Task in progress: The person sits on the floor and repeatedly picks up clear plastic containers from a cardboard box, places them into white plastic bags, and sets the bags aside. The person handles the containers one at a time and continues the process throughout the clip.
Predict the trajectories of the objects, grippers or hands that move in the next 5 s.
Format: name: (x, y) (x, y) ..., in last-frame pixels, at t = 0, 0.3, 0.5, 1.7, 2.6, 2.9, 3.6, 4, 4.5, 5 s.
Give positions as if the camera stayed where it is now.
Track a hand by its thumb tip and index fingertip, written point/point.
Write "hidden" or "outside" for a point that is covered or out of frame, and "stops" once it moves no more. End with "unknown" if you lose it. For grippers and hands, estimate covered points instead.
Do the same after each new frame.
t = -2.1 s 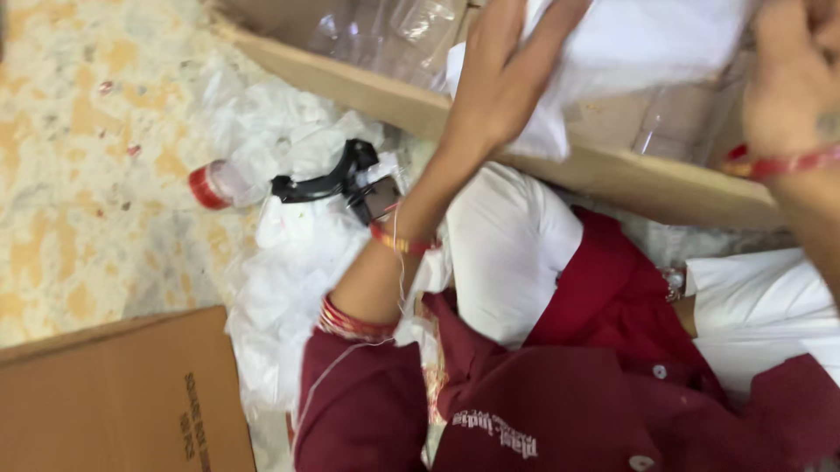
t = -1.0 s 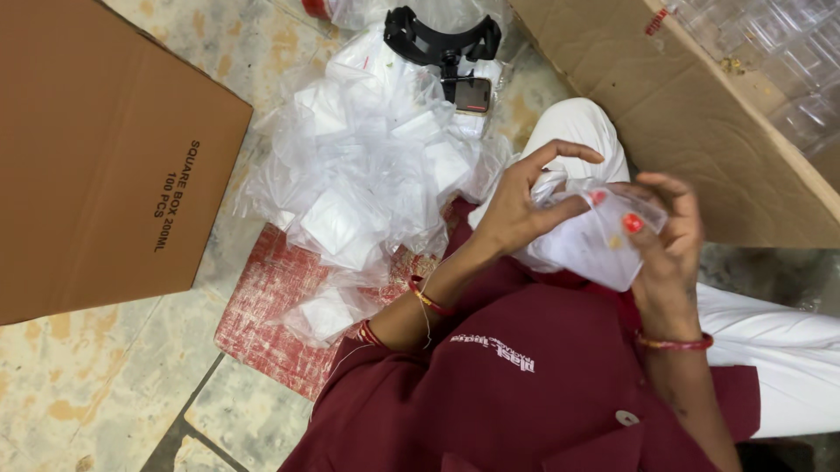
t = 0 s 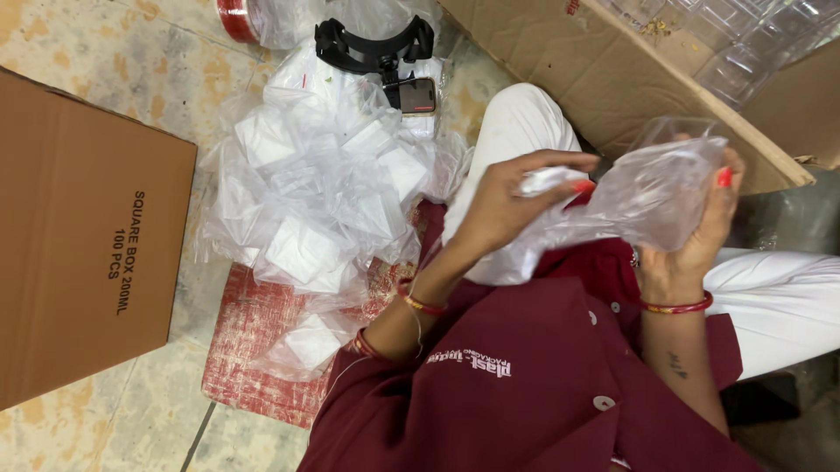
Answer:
white wiping cloth: (522, 229) (530, 224) (520, 231) (498, 217) (489, 244) (486, 256) (275, 189) (549, 225) (580, 219) (601, 237)
thin plastic bag: (623, 203) (596, 223) (580, 227) (562, 214) (568, 212) (595, 240) hidden hidden hidden hidden
clear square plastic container: (669, 184) (634, 214) (614, 225) (572, 217) (594, 195) hidden hidden hidden hidden hidden
thin plastic bag: hidden hidden hidden hidden hidden hidden (355, 177) (550, 232) (597, 217) (617, 235)
left hand: (574, 188)/(588, 162) (583, 184)/(583, 182) (564, 177)/(565, 174) (546, 177)/(538, 168) (531, 189)/(531, 191) (537, 213)/(542, 206) (387, 142)/(373, 113) (615, 168)/(636, 144) (617, 185)/(622, 174) (625, 198)/(630, 211)
right hand: (726, 178)/(717, 158) (700, 184)/(663, 186) (690, 182)/(668, 186) (675, 187)/(653, 169) (645, 190)/(641, 185) (681, 182)/(673, 181) (666, 231)/(677, 223) (594, 212)/(629, 159) (631, 204)/(640, 193) (674, 227)/(655, 238)

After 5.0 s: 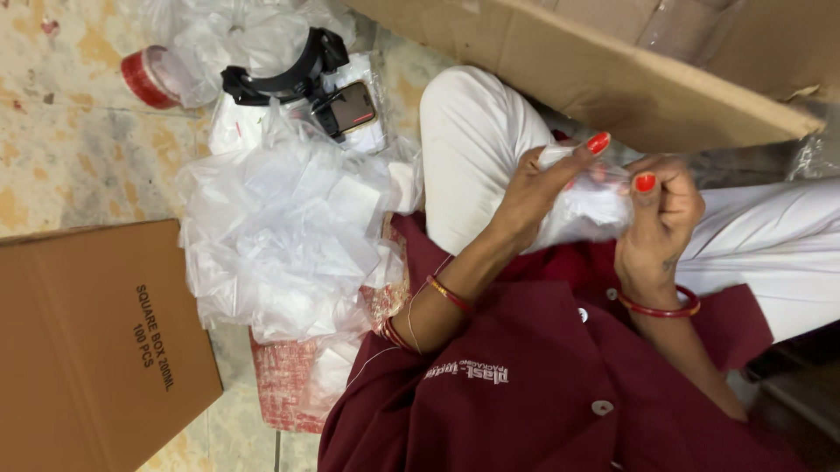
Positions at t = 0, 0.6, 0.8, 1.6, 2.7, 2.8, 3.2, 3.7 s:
white wiping cloth: (571, 203) (658, 51) (682, 8) (678, 13) (289, 215) (219, 232) (304, 192) (528, 190)
thin plastic bag: (587, 199) outside outside outside hidden hidden hidden hidden
thin plastic bag: hidden hidden hidden hidden hidden hidden (313, 220) (532, 209)
right hand: (644, 181)/(631, 191) outside outside outside (631, 123)/(605, 124) (639, 133)/(610, 141) (577, 202)/(570, 159) (578, 173)/(583, 146)

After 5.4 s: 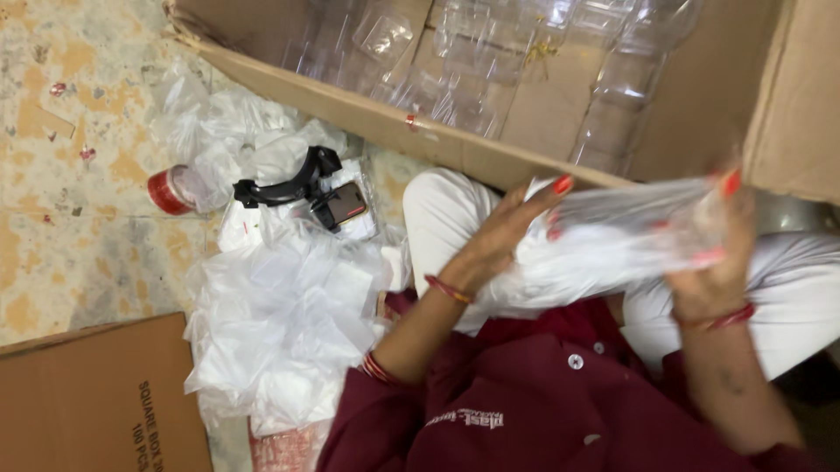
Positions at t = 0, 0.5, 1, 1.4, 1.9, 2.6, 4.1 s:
white wiping cloth: (545, 262) (557, 110) (485, 132) (438, 137) (503, 118) (520, 215) hidden
thin plastic bag: (623, 236) (599, 89) (578, 116) (530, 123) (533, 95) (602, 218) hidden
left hand: (562, 183)/(561, 184) (598, 51)/(593, 23) (565, 84)/(563, 90) (514, 101)/(507, 101) (534, 31)/(511, 42) (547, 164)/(561, 135) unknown
right hand: (721, 195)/(718, 176) (628, 77)/(644, 39) (597, 116)/(612, 77) (548, 121)/(542, 85) (560, 72)/(551, 63) (644, 179)/(635, 166) (642, 106)/(617, 85)

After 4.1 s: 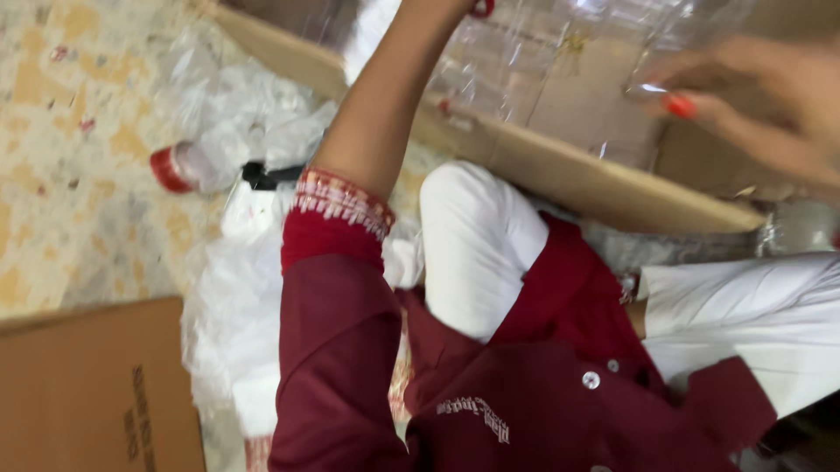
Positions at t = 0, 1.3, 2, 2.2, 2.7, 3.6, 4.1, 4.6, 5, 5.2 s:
white wiping cloth: hidden hidden hidden hidden (536, 34) (531, 76) (538, 67) (528, 78) (528, 84) (526, 87)
right hand: (685, 108)/(658, 86) (555, 74)/(570, 24) (560, 114)/(558, 31) (508, 102)/(507, 40) outside outside outside outside outside outside

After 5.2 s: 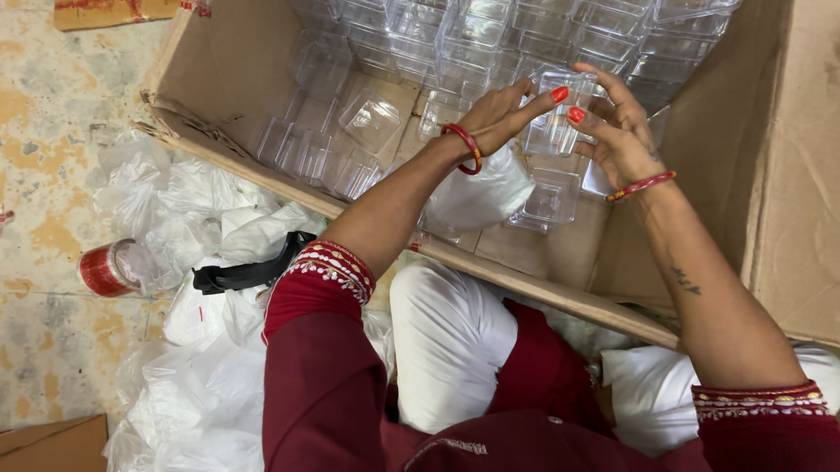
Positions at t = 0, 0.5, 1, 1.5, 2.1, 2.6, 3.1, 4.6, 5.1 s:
white wiping cloth: (483, 190) (491, 197) (497, 206) (501, 169) (523, 176) (508, 190) (501, 172) hidden hidden
clear square plastic container: (562, 115) (562, 112) (562, 121) (583, 105) (554, 104) (548, 115) (554, 102) (568, 195) (568, 195)
left hand: (556, 98)/(532, 102) (555, 88)/(537, 106) (554, 96)/(556, 102) (556, 87)/(545, 106) (562, 106)/(558, 64) (560, 105)/(546, 85) (565, 160)/(556, 70) unknown
right hand: (573, 117)/(582, 66) (592, 96)/(586, 71) (587, 104)/(576, 76) (588, 95)/(607, 66) (595, 88)/(564, 84) (577, 111)/(575, 71) (578, 153)/(584, 59) (416, 203)/(437, 197) (498, 149)/(500, 125)

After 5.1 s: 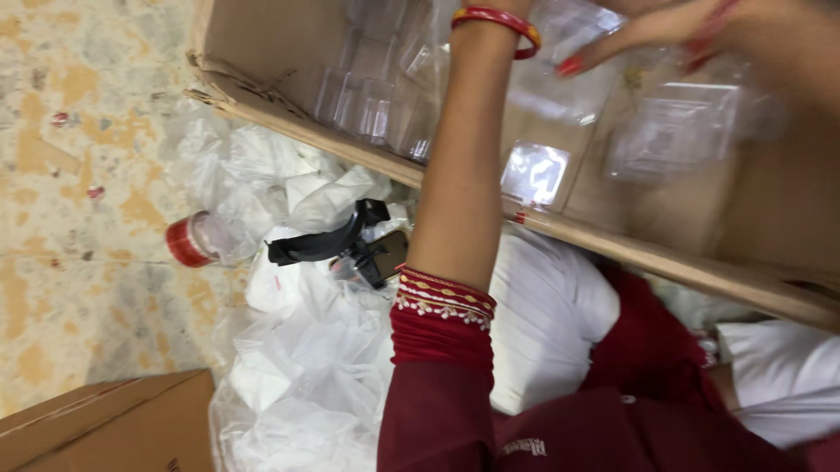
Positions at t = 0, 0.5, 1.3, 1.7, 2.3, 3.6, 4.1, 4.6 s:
white wiping cloth: hidden outside (702, 271) (648, 311) (650, 354) (527, 414) (204, 427) (547, 432)
thin plastic bag: hidden outside (728, 315) (701, 374) (746, 328) (629, 340) hidden hidden
clear square plastic container: (682, 128) (707, 91) (786, 127) (786, 127) (786, 127) hidden hidden hidden
right hand: (595, 76)/(594, 45) (720, 101)/(707, 45) (806, 272)/(809, 233) (795, 312)/(790, 297) outside (709, 292)/(697, 295) (716, 318)/(712, 311) (658, 416)/(668, 347)

